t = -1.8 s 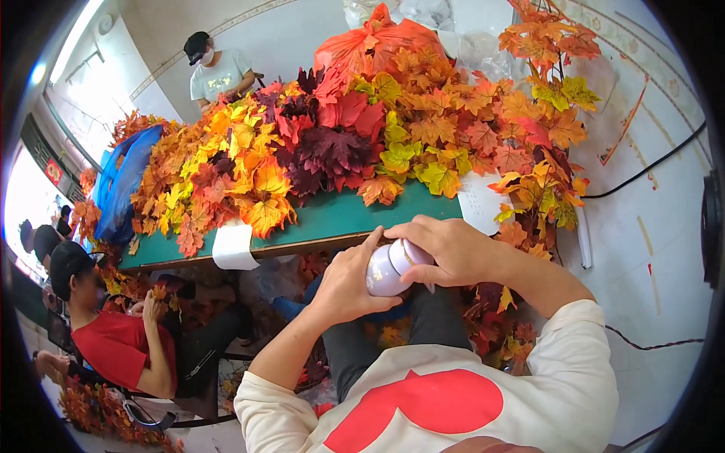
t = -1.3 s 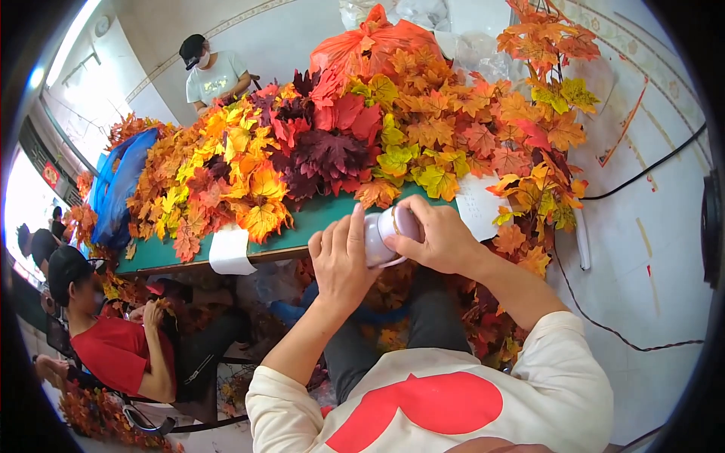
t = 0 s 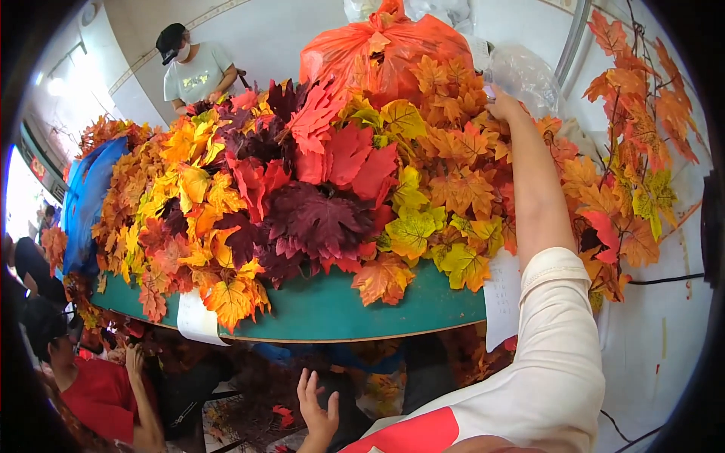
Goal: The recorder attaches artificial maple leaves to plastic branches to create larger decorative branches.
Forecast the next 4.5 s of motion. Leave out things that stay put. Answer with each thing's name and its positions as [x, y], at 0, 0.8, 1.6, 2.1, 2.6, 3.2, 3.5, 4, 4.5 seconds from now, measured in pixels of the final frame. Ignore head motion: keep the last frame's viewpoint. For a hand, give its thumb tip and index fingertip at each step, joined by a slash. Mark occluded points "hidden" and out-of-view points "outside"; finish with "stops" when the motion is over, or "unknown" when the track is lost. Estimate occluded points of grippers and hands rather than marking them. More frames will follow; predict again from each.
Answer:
lavender water bottle: [491, 93] [488, 92] [486, 95] [533, 121] hidden hidden hidden hidden hidden
right hand: [486, 104]/[492, 84] [486, 101]/[493, 85] [487, 87]/[496, 72] [434, 165]/[445, 132] [458, 419]/[457, 410] [466, 419]/[466, 412] [467, 416]/[468, 410] [470, 422]/[470, 418] outside/[459, 452]

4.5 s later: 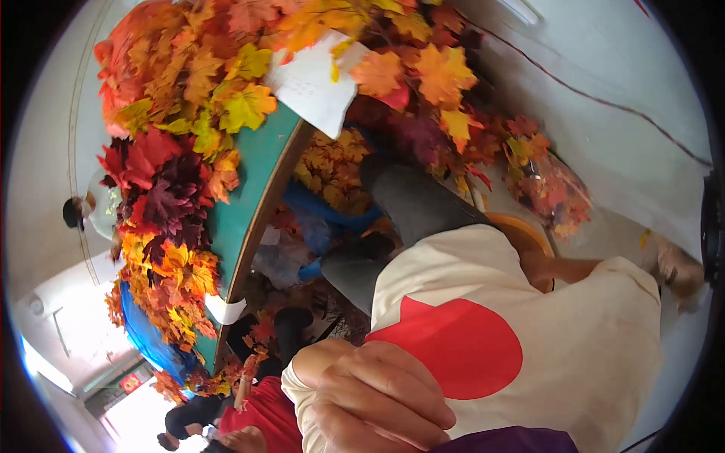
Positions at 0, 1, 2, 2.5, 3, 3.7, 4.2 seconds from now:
dark purple maple leaf: hidden hidden [390, 341] [378, 291] [383, 291] [380, 296] [379, 346]
left hand: outside [191, 418]/[174, 418] [401, 331]/[397, 331] [385, 300]/[383, 301] [390, 297]/[389, 296] [387, 301]/[385, 301] [386, 335]/[386, 333]
right hand: [513, 247]/[512, 242] [449, 155]/[445, 149] [485, 200]/[477, 197] [486, 142]/[474, 136] [484, 144]/[479, 135] [480, 150]/[475, 143] [474, 146]/[472, 136]

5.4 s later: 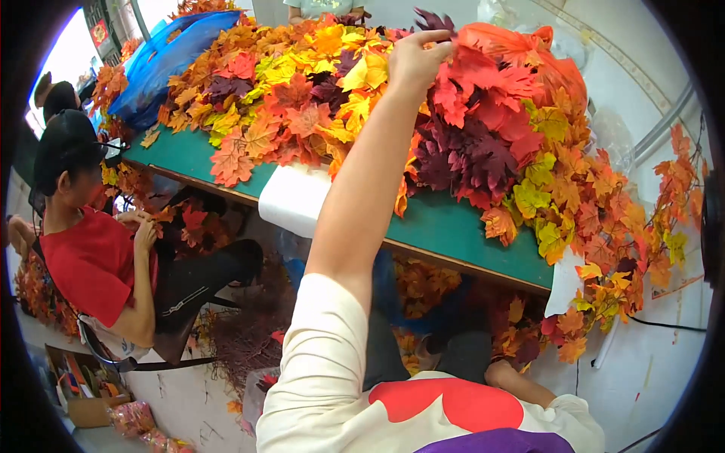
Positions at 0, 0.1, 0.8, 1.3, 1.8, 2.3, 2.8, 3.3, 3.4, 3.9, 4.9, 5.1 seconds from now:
red maple leaf: [467, 63] [450, 88] hidden hidden hidden hidden hidden hidden hidden hidden hidden hidden
tangled bunch of brown plastic branches: hidden hidden [318, 313] [311, 315] [298, 305] [322, 303] [338, 364] [371, 350] [369, 355] [390, 355] [316, 390] [337, 306]
left hand: [447, 46]/[440, 34] [388, 74]/[381, 58] [314, 330]/[302, 321] [315, 327]/[311, 325] [305, 324]/[304, 326] [292, 335]/[296, 333] [312, 374]/[319, 384] [283, 407]/[289, 415] [231, 415]/[241, 423] [174, 432]/[176, 435] [292, 409]/[297, 409] [245, 405]/[254, 409]
right hand: [496, 385]/[496, 382] [494, 384]/[495, 379] [511, 377]/[512, 373] [517, 382]/[515, 375] [507, 375]/[511, 367] [376, 343]/[369, 332] [344, 339]/[346, 345] [429, 274]/[428, 275] [468, 268]/[467, 266] [471, 275]/[473, 277] [334, 379]/[341, 373] [403, 292]/[400, 286]

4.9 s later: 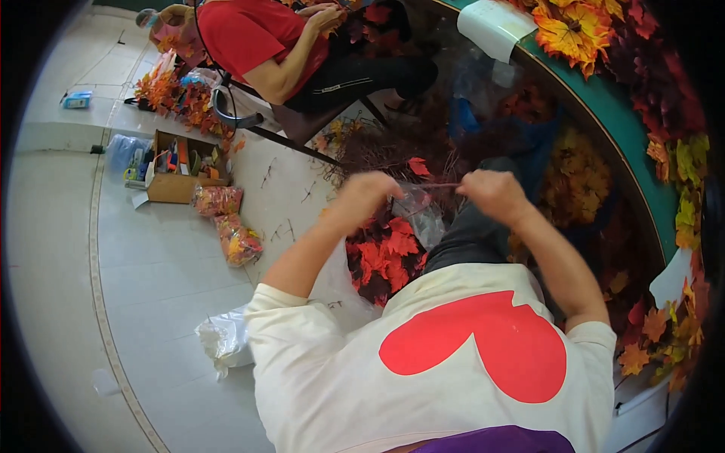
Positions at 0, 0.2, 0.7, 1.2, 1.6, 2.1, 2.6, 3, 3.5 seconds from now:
tangled bunch of brown plastic branches: [436, 190] [489, 149] [486, 149] [483, 150] [442, 152] [458, 168] [465, 161] [480, 147] [506, 133]
brown plastic branch with ring end: hidden [383, 164] [350, 116] [230, 100] [168, 152] hidden hidden hidden hidden
brown plastic branch with ring end: hidden hidden hidden hidden hidden hidden hidden [566, 109] [605, 23]
left hand: [404, 189]/[406, 197] [360, 164]/[365, 176] [321, 119]/[334, 136] [159, 156]/[183, 172] [114, 200]/[137, 206] [374, 175]/[369, 145] [443, 166]/[446, 170] [462, 182]/[451, 150] [498, 170]/[502, 158]
right hand: [459, 191]/[468, 190] [552, 171]/[552, 165] [501, 116]/[503, 104] [444, 214]/[436, 162] [444, 169]/[446, 159] [472, 156]/[465, 145] [502, 142]/[497, 134] [544, 104]/[530, 94] unknown

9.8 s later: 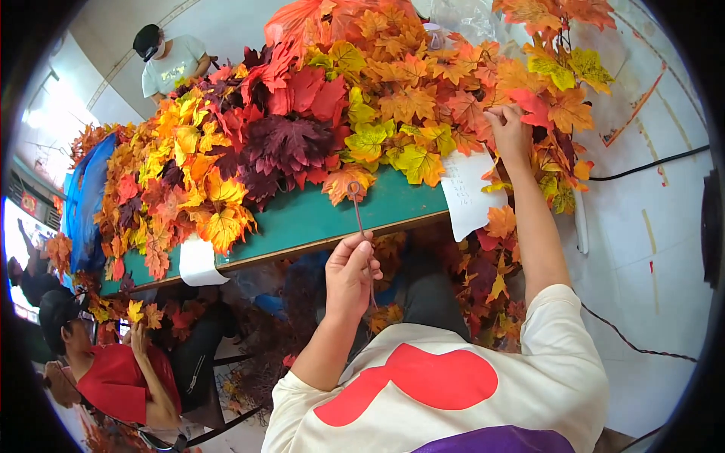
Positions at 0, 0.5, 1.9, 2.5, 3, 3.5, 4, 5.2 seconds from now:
brown plastic branch with ring end: [364, 238] [368, 228] [384, 255] [345, 255] [351, 251] [352, 252] [355, 240] [352, 243]
orange maple leaf: [489, 125] [412, 189] [405, 290] [390, 236] [393, 229] [391, 229] [391, 211] [379, 245]
yellow-green maple leaf: [420, 164] [420, 164] [420, 164] [420, 164] [425, 158] [442, 148] [414, 303] [411, 275]
left hand: [367, 243]/[369, 234] [364, 232]/[369, 221] [380, 264]/[382, 255] [352, 266]/[355, 256] [356, 262]/[358, 252] [356, 263]/[358, 254] [356, 249]/[356, 240] [357, 250]/[360, 243]
right hand: [489, 113]/[495, 112] [427, 170]/[431, 168] [394, 262]/[395, 259] [418, 159]/[428, 146] [437, 140]/[440, 131] [459, 116]/[458, 107] [394, 268]/[365, 259] [389, 253]/[391, 243]

